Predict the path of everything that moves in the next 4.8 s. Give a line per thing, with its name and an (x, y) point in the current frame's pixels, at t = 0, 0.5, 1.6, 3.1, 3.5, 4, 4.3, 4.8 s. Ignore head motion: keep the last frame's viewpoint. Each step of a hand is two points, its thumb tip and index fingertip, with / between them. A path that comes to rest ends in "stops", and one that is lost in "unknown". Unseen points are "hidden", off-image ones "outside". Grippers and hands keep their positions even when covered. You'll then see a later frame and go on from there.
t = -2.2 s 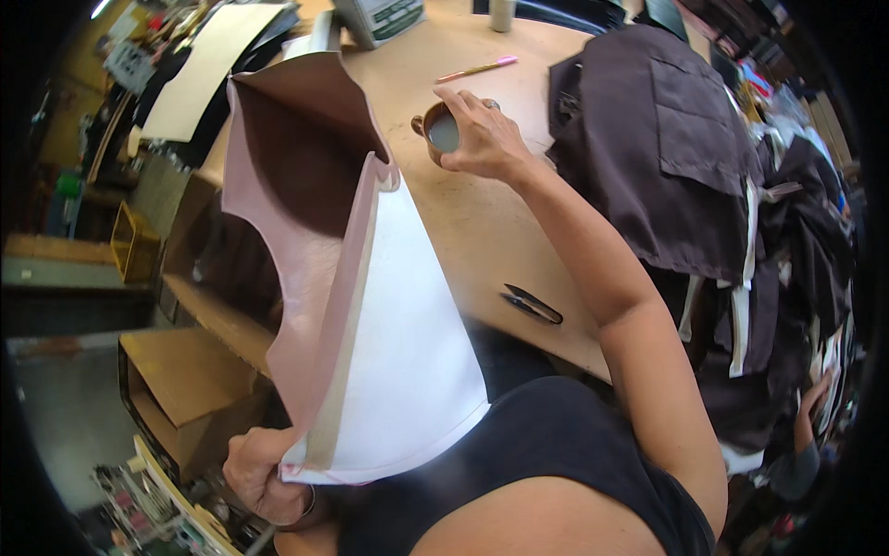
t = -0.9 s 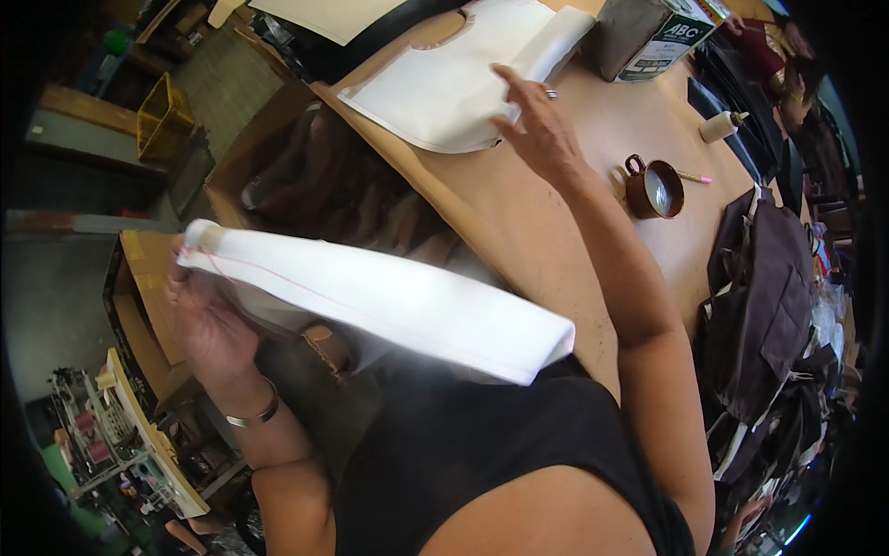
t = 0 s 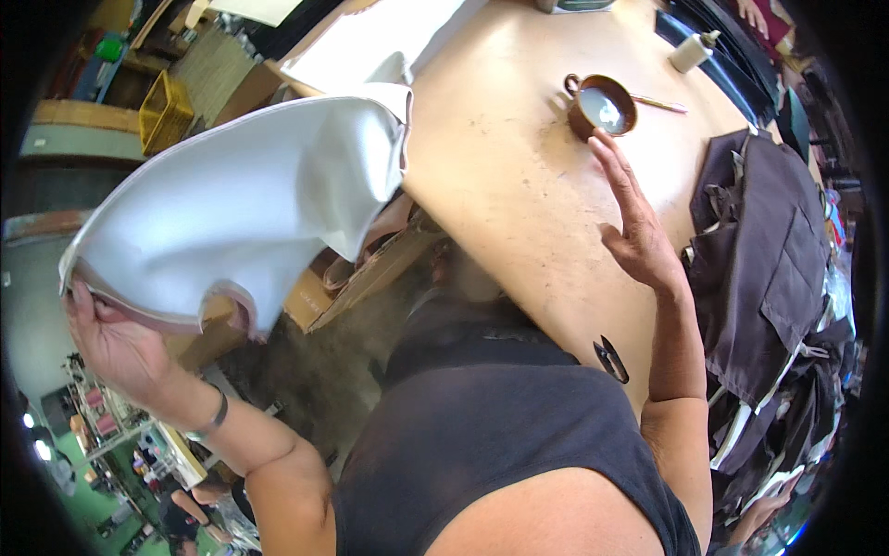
white leather bag shell with pinkish-brown interior: (243, 208) (342, 179) (433, 133) (444, 124) (425, 129) (302, 162) (266, 232) (315, 225)
left hand: (78, 301)/(76, 272) (191, 159)/(200, 107) (450, 105)/(483, 63) (417, 105)/(453, 50) (377, 287)/(364, 251) (273, 296)/(261, 266) (180, 292)/(161, 260) (204, 235)/(204, 199)
right hand: (619, 212)/(594, 141) (637, 159)/(615, 118) (456, 159)/(485, 79) (509, 87)/outside (552, 19)/outside (511, 30)/outside (596, 160)/(603, 119) (580, 172)/(569, 138)

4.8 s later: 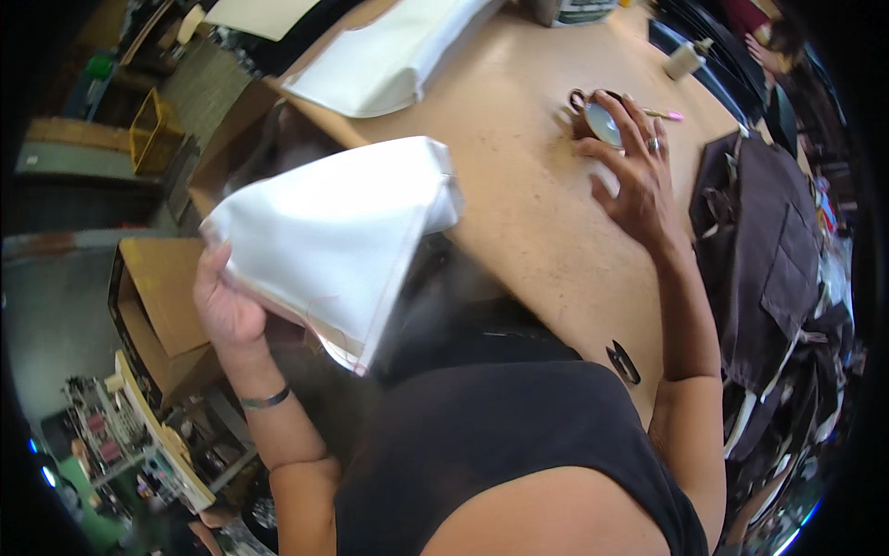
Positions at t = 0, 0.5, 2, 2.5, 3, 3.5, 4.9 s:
white leather bag shell with pinkish-brown interior: (333, 243) (337, 228) (390, 166) (446, 165) (405, 157) (410, 143) (403, 195)
black thread snips: (624, 363) hidden (630, 359) (629, 301) (556, 254) (627, 239) (625, 276)
left hand: (217, 255)/(216, 217) (276, 212)/(318, 183) (301, 130)/(344, 122) (419, 121)/(456, 123) (447, 112)/(488, 119) (434, 114)/(479, 119) (368, 172)/(417, 161)
right hand: (592, 186)/(583, 154) (419, 228)/(369, 195) (631, 360)/(652, 312) (614, 309)/(644, 254) (523, 259)/(606, 177) (598, 237)/(658, 184) (517, 391)/(459, 273)

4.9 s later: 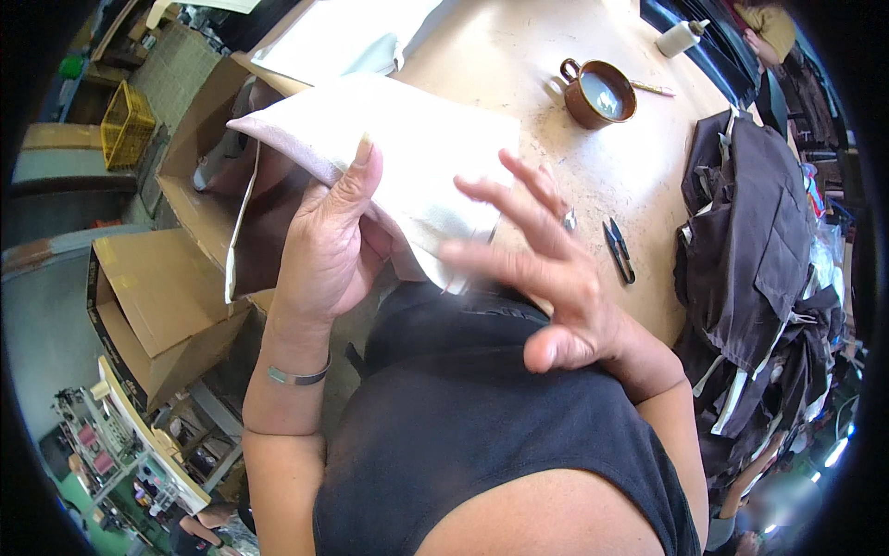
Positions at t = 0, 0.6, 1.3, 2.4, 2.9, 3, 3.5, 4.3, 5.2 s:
white leather bag shell with pinkish-brown interior: (389, 167) (380, 170) (377, 149) (430, 145) (466, 132) (455, 134) (431, 152) (435, 156) outside
left hand: (348, 141)/(404, 129) (327, 140)/(394, 134) (304, 125)/(373, 115) (425, 58)/(421, 5) (520, 25)/outside (512, 33)/outside (492, 55)/outside (494, 53)/outside unknown
right hand: (533, 391)/(456, 254) (489, 422)/(472, 311) (467, 236)/(452, 178) (635, 158)/(623, 130) (557, 89)/outside (511, 83)/outside (456, 124)/outside (466, 160)/(461, 13) (604, 171)/(639, 133)

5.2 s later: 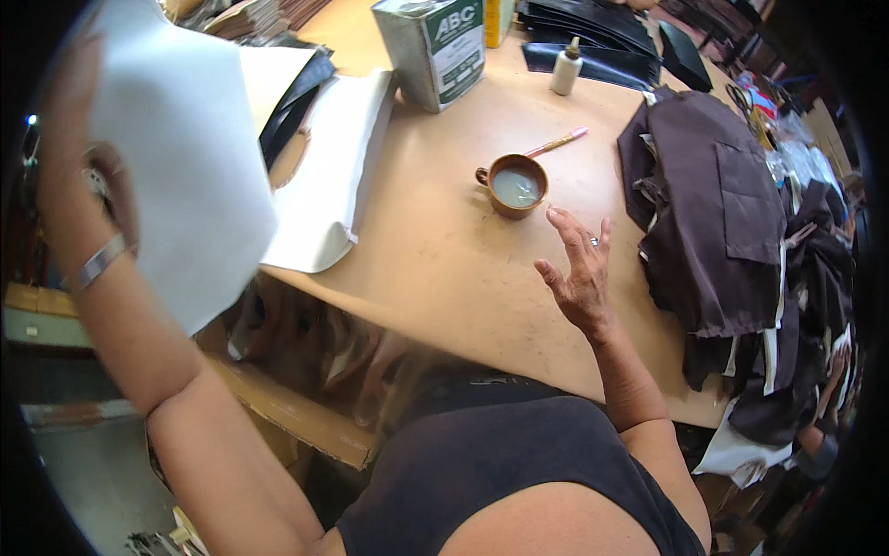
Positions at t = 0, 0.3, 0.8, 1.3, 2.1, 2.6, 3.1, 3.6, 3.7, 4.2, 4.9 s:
white leather bag shell with pinkish-brown interior: (174, 174) (312, 167) stops
white leather bag shell with pinkish-brown trim: (732, 452) (732, 452) (732, 452) (732, 452) (732, 452) (732, 452) (732, 452) (716, 444) (714, 444) (762, 440) (800, 463)
left hand: (133, 35)/(112, 22) (419, 148)/(413, 131) (625, 299)/(628, 278) (565, 258)/(563, 265) (482, 284)/(470, 293) (394, 352)/(387, 344) (432, 354)/(430, 347) (439, 319)/(431, 321) (447, 321)/(439, 324) (503, 331)/(487, 320) (466, 346)/(460, 346)
right hand: (526, 264)/(540, 214) (616, 264)/(590, 224) (678, 308)/(634, 268) (715, 316)/(673, 281) (736, 271)/(747, 248) (768, 262)/(787, 250) (770, 413)/(786, 417) (773, 446)/(772, 464) (774, 446)/(773, 465) unknown

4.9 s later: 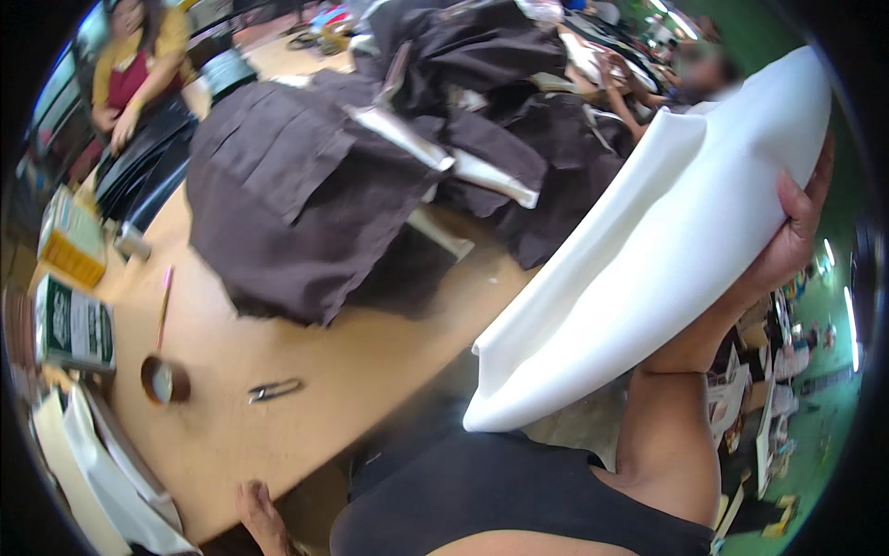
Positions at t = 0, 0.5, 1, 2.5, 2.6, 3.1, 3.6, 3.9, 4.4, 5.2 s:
white leather bag shell with pinkish-brown trim: (653, 250) hidden hidden (192, 493) stops
black thread snips: (275, 391) (275, 391) (275, 391) (275, 398) (273, 392) (304, 447) (284, 447) (291, 462) (288, 465) (297, 463)
left hand: (260, 488)/(257, 491) (282, 520)/(282, 531) outside (280, 445)/(272, 449) (276, 448)/(270, 451) (267, 451)/(260, 449) (254, 452)/(247, 448) (239, 462)/(238, 454) (107, 414)/(105, 412) (107, 389)/(108, 390)

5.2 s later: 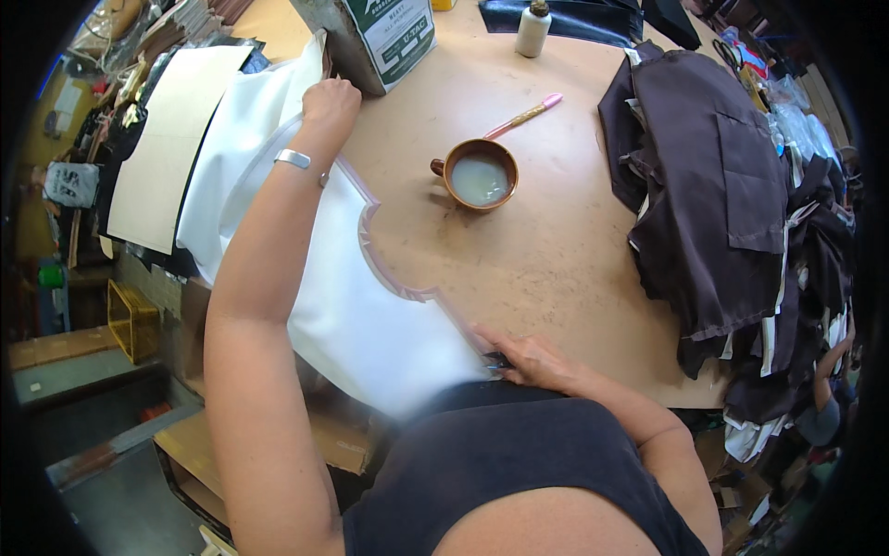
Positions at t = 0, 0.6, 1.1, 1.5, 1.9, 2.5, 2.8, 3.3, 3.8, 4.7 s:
black thread snips: (499, 363) (369, 170) (362, 102) (341, 99) (332, 105) (487, 257) (573, 260) stops
left hand: (338, 106)/(335, 108) (320, 87)/(308, 89) (321, 99)/(317, 96) (334, 89)/(317, 93) (335, 85)/(316, 89) (324, 309)/(318, 313) (401, 435)/(404, 440) (400, 428)/(394, 424) (421, 434)/(420, 435) (471, 367)/(476, 332)
right hand: (504, 376)/(480, 326) (357, 167)/(377, 132) (339, 110)/(355, 76) (344, 103)/(354, 85) (321, 111)/(328, 102) (488, 265)/(473, 221) (514, 310)/(499, 264) (476, 348)/(449, 297) (483, 341)/(454, 301) (502, 213)/(482, 169)

